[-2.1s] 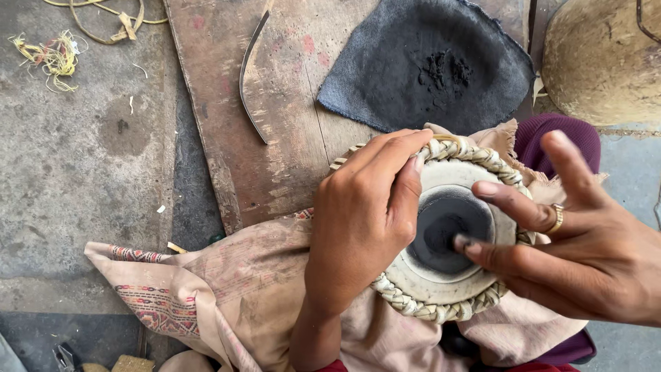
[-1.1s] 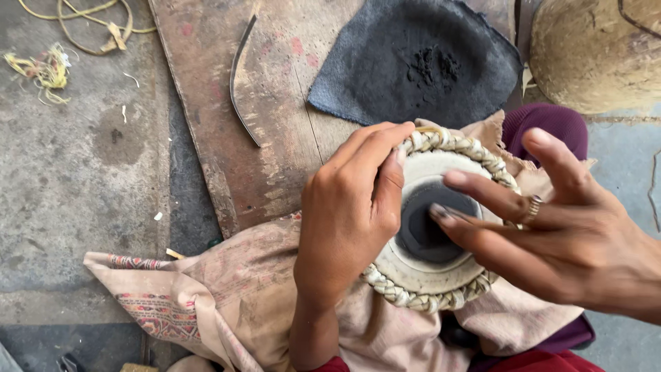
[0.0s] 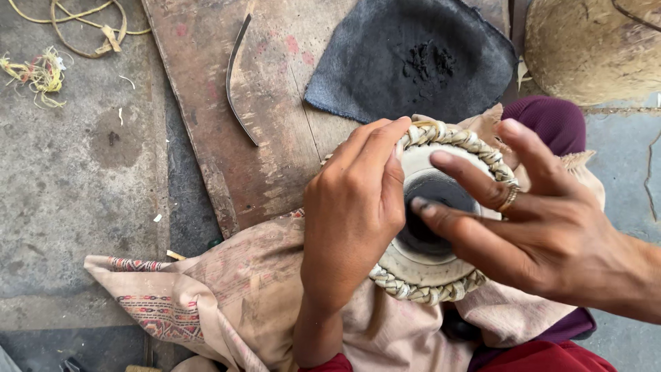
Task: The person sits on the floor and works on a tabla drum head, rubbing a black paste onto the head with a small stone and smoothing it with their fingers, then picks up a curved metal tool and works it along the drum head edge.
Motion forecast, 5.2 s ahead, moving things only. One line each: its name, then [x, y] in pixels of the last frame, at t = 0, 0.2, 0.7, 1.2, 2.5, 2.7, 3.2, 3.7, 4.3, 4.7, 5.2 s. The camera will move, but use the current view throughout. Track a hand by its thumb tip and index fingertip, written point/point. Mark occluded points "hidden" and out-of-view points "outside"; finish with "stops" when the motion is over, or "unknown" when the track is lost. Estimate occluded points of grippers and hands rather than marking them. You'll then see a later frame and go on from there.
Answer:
tabla drum with braided rim and black centre: [432, 213] [434, 214] [433, 213] [432, 212] [421, 200] [431, 204] [428, 203] [432, 202] stops
left hand: [391, 153]/[402, 119] [391, 148]/[403, 121] [392, 153]/[403, 118] [391, 152]/[402, 118] [327, 170]/[327, 164] [392, 144]/[399, 101] [393, 141]/[404, 103] [390, 141]/[401, 105] stops
right hand: [468, 231]/[446, 212] [471, 224]/[452, 213] [466, 234]/[443, 213] [457, 247]/[433, 236] [469, 151]/[490, 110] [481, 204]/[457, 178] [474, 223]/[443, 203] [471, 232]/[439, 219] [474, 231]/[444, 228] [473, 240]/[447, 219] [465, 221]/[440, 197]

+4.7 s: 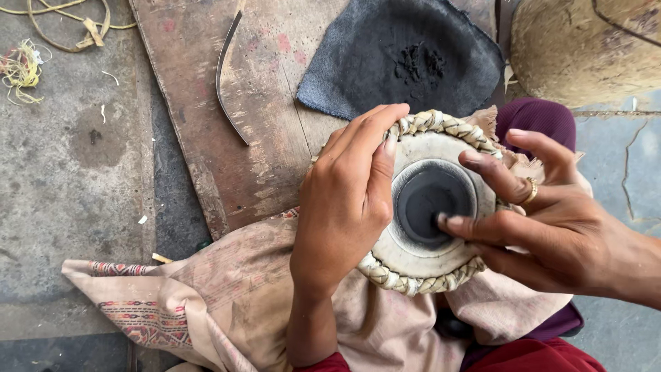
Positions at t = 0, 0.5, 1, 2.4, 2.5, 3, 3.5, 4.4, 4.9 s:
left hand: [386, 142]/[397, 105] [386, 144]/[396, 103] [380, 148]/[395, 102] [382, 142]/[396, 105] [381, 143]/[396, 104] [380, 148]/[397, 106] [376, 156]/[393, 105] [353, 142]/[347, 109] [380, 142]/[382, 102]
right hand: [466, 239]/[442, 217] [458, 220]/[435, 196] [466, 232]/[438, 215] [465, 216]/[445, 197] [461, 231]/[444, 215] [465, 215]/[450, 194] [448, 236]/[429, 214] [450, 265]/[409, 244] [484, 234]/[463, 192]

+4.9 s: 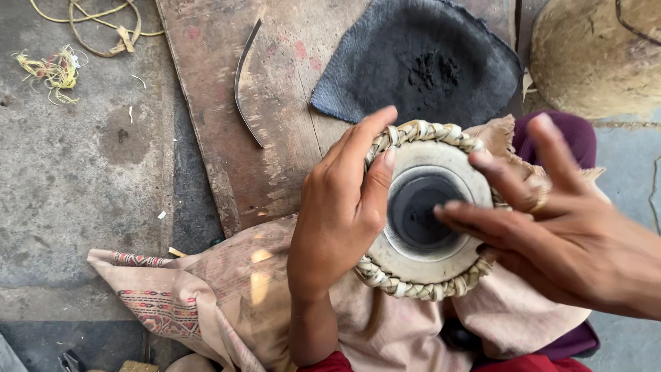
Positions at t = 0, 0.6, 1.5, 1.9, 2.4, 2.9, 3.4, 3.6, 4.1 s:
right hand: [489, 245]/[467, 202] [472, 228]/[442, 205] [474, 252]/[440, 237] [480, 225]/[453, 203] [462, 241]/[442, 228] [471, 262]/[441, 248] [472, 240]/[443, 219] [466, 259]/[435, 247] [470, 233]/[441, 216]

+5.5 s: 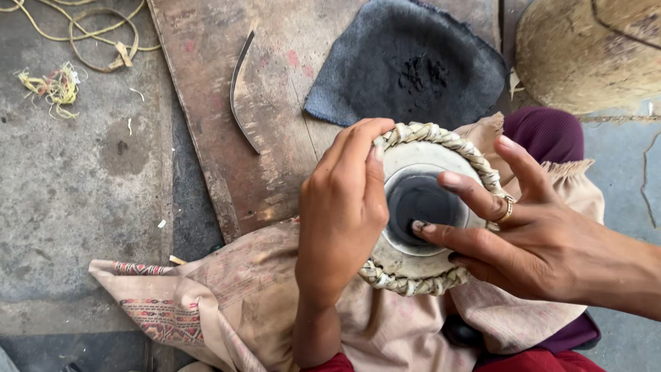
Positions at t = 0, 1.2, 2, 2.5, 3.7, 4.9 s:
left hand: [372, 150]/[384, 120] [372, 160]/[386, 121] [373, 163]/[382, 121] [371, 161]/[383, 123] [383, 146]/[389, 119] [384, 154]/[393, 121]
right hand: [460, 253]/[429, 227] [461, 227]/[439, 211] [449, 243]/[436, 225] [464, 260]/[436, 248] [463, 259]/[428, 229] [455, 232]/[432, 209]

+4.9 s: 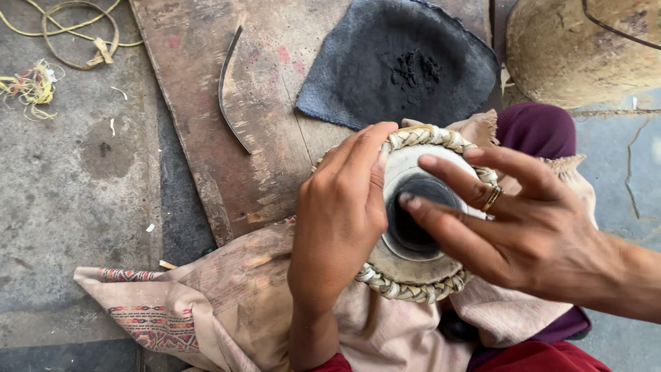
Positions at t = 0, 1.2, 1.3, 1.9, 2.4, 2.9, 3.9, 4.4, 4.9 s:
left hand: [379, 155]/[388, 121] [378, 152]/[387, 124] [377, 153]/[388, 120] [347, 175]/[346, 147] [373, 149]/[378, 118] [375, 152]/[380, 118] [378, 153]/[380, 119] [375, 158]/[377, 116] [370, 155]/[376, 118]
right hand: [451, 232]/[427, 210] [458, 266]/[435, 248] [453, 260]/[428, 246] [477, 177]/[491, 135] [458, 257]/[429, 236] [453, 221]/[433, 197] [461, 227]/[444, 207] [452, 238]/[434, 226] [459, 259]/[439, 246]

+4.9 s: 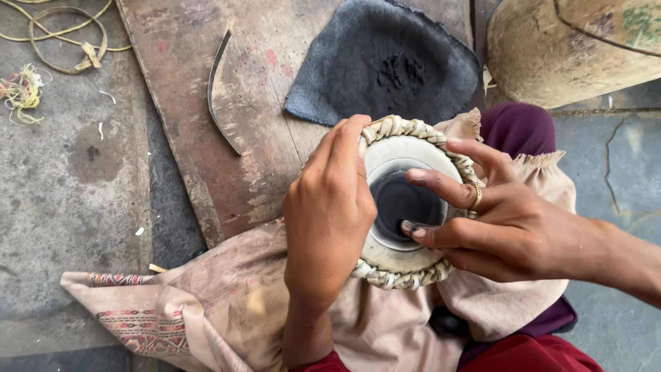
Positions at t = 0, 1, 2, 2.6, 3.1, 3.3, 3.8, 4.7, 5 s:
left hand: [354, 152]/[359, 116] [334, 159]/[336, 120] [357, 149]/[346, 106] [346, 143]/[351, 115] [349, 150]/[353, 118] [352, 157]/[357, 124] [354, 157]/[358, 124] [292, 166]/[291, 147] [356, 146]/[356, 109]
right hand: [442, 251]/[422, 239] [480, 154]/[536, 117] [442, 242]/[413, 219] [445, 216]/[414, 197] [433, 231]/[406, 216] [437, 214]/[414, 197] [440, 242]/[413, 228] [440, 168]/[443, 139] [433, 242]/[406, 216]

